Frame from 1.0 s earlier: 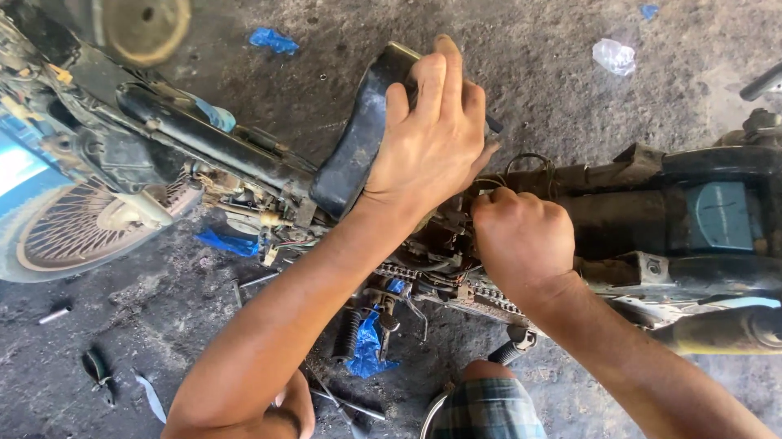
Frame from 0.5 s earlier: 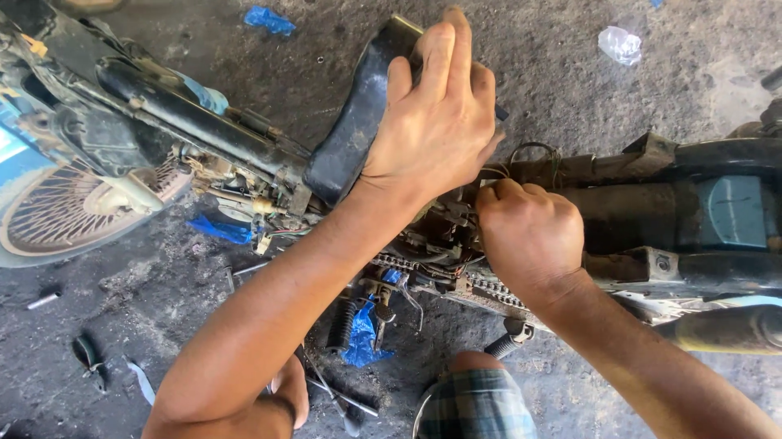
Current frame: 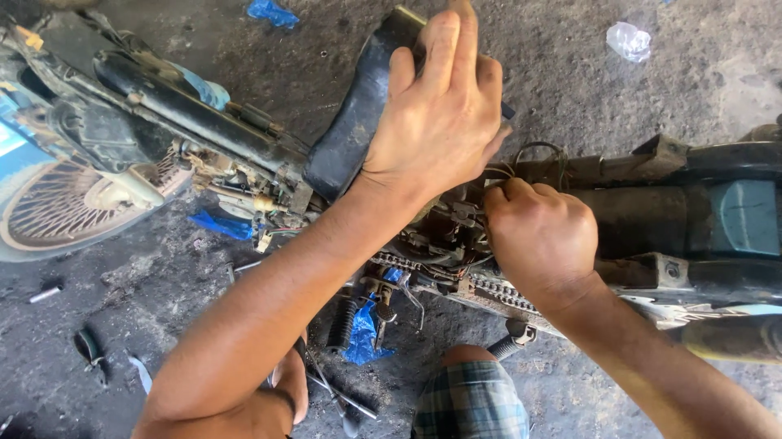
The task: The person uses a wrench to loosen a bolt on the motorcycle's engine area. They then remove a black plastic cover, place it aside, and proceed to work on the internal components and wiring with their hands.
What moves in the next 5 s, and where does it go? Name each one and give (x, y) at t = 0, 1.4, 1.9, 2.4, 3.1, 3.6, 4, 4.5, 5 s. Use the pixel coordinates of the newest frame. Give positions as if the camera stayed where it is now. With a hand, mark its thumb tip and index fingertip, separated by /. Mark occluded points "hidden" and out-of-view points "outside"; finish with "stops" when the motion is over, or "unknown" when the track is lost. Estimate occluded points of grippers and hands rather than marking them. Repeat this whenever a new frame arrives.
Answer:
black plastic cover / tank: (369, 112) (379, 107) (377, 104) (380, 101) (381, 102) (387, 119) (387, 106) (390, 101) (382, 93)
black-handled metal pliers: (474, 216) (454, 219) (451, 215) (452, 211) (457, 213) (483, 199) (480, 198) (475, 198) (478, 205)
left hand: (496, 120)/(458, 63) (492, 82)/(467, 82) (486, 90)/(467, 93) (505, 101)/(476, 93) (494, 86)/(469, 84) (515, 78)/(480, 64) (499, 40)/(447, 25) (511, 62)/(446, 53) (502, 60)/(453, 50)
right hand: (502, 209)/(505, 219) (471, 214)/(475, 200) (467, 215)/(480, 201) (464, 211)/(479, 199) (472, 203)/(483, 204) (497, 211)/(514, 198) (504, 203)/(502, 198) (516, 209)/(513, 208) (498, 209)/(511, 211)

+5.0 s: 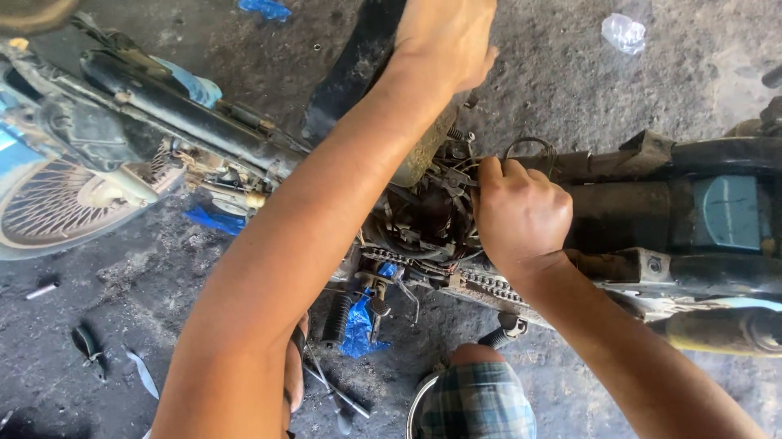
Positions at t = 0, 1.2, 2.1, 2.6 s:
black plastic cover / tank: (376, 80) (376, 94) (378, 97) (370, 112)
black-handled metal pliers: (464, 184) (452, 167) (460, 167) (465, 190)
left hand: (487, 48)/(442, 40) (484, 59)/(465, 60) (491, 65)/(472, 62) (417, 29)/(375, 35)
right hand: (483, 187)/(494, 189) (467, 167)/(463, 133) (476, 167)/(472, 142) (481, 188)/(461, 154)

